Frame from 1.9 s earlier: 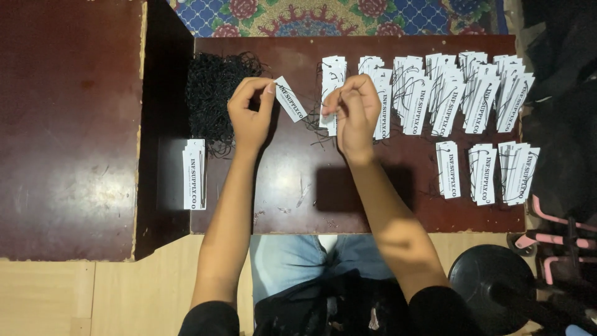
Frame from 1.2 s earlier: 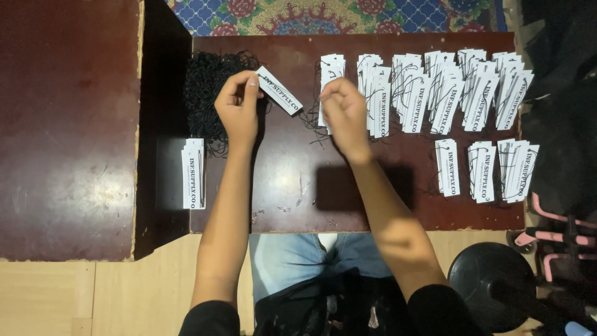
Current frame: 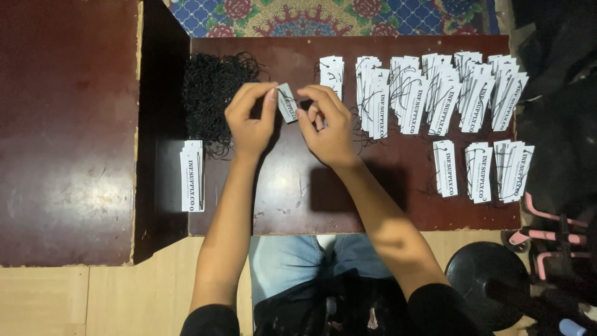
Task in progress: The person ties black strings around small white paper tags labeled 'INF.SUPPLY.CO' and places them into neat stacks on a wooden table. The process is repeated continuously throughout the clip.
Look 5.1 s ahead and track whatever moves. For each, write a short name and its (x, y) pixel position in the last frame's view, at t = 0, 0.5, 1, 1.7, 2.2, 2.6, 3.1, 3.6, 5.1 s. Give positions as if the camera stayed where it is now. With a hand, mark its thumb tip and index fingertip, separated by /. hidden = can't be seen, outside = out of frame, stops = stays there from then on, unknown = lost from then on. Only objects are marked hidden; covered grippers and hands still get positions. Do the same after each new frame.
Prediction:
white paper tag: (287, 103) (280, 97) (289, 102) (296, 96) (329, 83) (346, 92) (463, 167) (483, 160) (481, 172)
black string: (293, 98) (283, 101) (291, 100) (302, 100) (315, 108) (322, 118) (446, 189) hidden hidden
left hand: (274, 87)/(279, 84) (267, 87)/(269, 81) (278, 94)/(281, 88) (281, 97)/(277, 75) (315, 115)/(309, 118) (323, 119)/(316, 113) (310, 101)/(305, 103) (303, 96)/(301, 102) (253, 75)/(256, 68)
right hand: (301, 108)/(299, 93) (295, 111)/(294, 102) (302, 103)/(300, 93) (311, 98)/(307, 95) (341, 82)/(340, 83) (354, 94)/(352, 90) (471, 170)/(470, 163) (464, 169)/(464, 167) (278, 119)/(282, 117)

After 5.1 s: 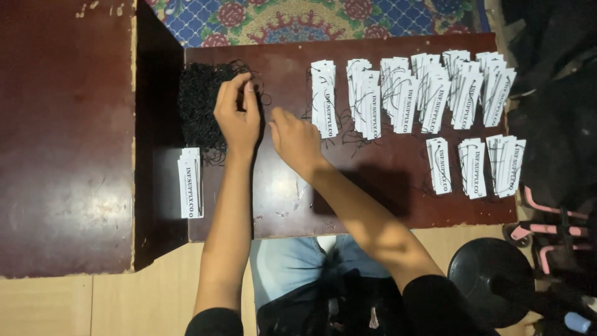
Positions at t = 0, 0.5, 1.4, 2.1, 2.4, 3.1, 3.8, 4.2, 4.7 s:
white paper tag: hidden hidden hidden hidden hidden hidden (188, 185) (188, 185) (256, 130)
black string: hidden hidden (282, 101) (247, 83) (225, 82) (233, 78) (263, 88) (264, 88) (270, 90)
left hand: (245, 82)/(249, 75) (235, 84)/(238, 75) (280, 99)/(286, 105) (239, 83)/(247, 80) (218, 87)/(222, 80) (228, 81)/(233, 78) (261, 88)/(264, 91) (262, 89)/(265, 92) (267, 93)/(261, 87)
right hand: (272, 124)/(276, 122) (264, 131)/(259, 130) (283, 108)/(287, 112) (261, 152)/(258, 154) (260, 154)/(258, 156) (259, 137)/(258, 141) (204, 170)/(209, 168) (197, 174)/(188, 156) (257, 110)/(250, 95)

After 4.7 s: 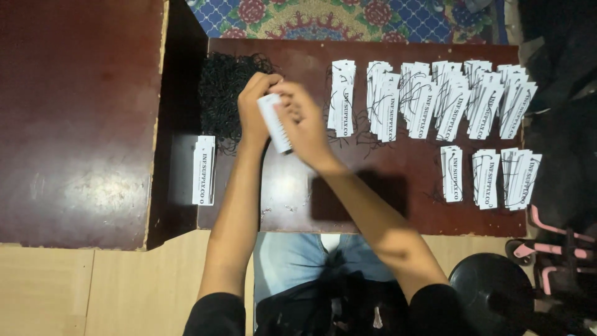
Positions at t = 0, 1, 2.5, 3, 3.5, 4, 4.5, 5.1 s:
white paper tag: (275, 123) (314, 105) (312, 104) (313, 103) (307, 105) (310, 105) (314, 88) (310, 105)
black string: (291, 86) (303, 91) (295, 92) (298, 93) (300, 92) (301, 92) (303, 91) hidden
left hand: (288, 88)/(282, 82) (301, 93)/(304, 89) stops
right hand: (277, 103)/(273, 88) (318, 97)/(317, 90) (303, 102)/(304, 87) (308, 99)/(303, 86) (302, 103)/(299, 90) (301, 104)/(306, 87) (320, 96)/(316, 85) (305, 102)/(301, 88)

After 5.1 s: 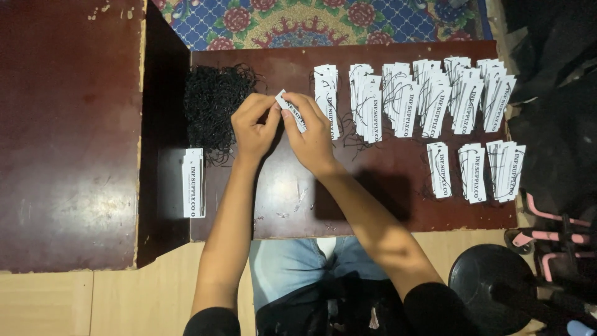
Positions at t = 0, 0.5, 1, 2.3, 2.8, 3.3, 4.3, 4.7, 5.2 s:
white paper tag: (292, 111) (291, 111) (295, 110) (281, 112) (272, 106) (269, 102) (271, 102) (282, 108) (326, 118)
black string: hidden hidden (286, 101) (284, 102) (271, 101) (268, 98) (276, 106) (285, 102) (317, 141)
left hand: (279, 101)/(283, 98) (277, 102)/(283, 99) (285, 105)/(291, 105) (273, 95)/(278, 95) (262, 90)/(265, 89) (254, 88)/(259, 89) (255, 90)/(260, 89) (269, 95)/(273, 93) (256, 84)/(271, 93)
right hand: (287, 108)/(282, 95) (285, 110)/(282, 98) (289, 105)/(287, 101) (294, 113)/(294, 119) (277, 136)/(277, 138) (276, 129)/(278, 136) (288, 113)/(287, 110) (290, 109)/(288, 101) (336, 120)/(331, 112)

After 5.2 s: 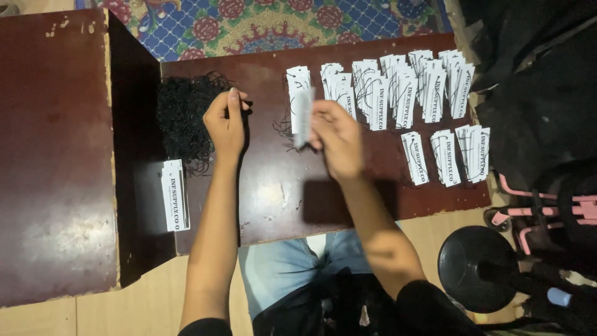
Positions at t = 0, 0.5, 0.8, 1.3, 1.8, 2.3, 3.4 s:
white paper tag: (304, 118) (482, 157) (488, 157) (482, 153) stops
black string: (298, 140) (480, 156) (488, 153) (481, 147) hidden hidden hidden
left hand: (232, 90)/(248, 97) (235, 91)/(250, 100) (238, 94)/(250, 102) (239, 94)/(251, 101) (242, 90)/(253, 100) (229, 88)/(243, 92) (236, 101)/(234, 101)
right hand: (314, 119)/(308, 111) (492, 159)/(491, 155) (506, 163)/(500, 155) (500, 157)/(494, 150) (455, 146)/(450, 142) (308, 136)/(303, 134) (253, 148)/(257, 149)

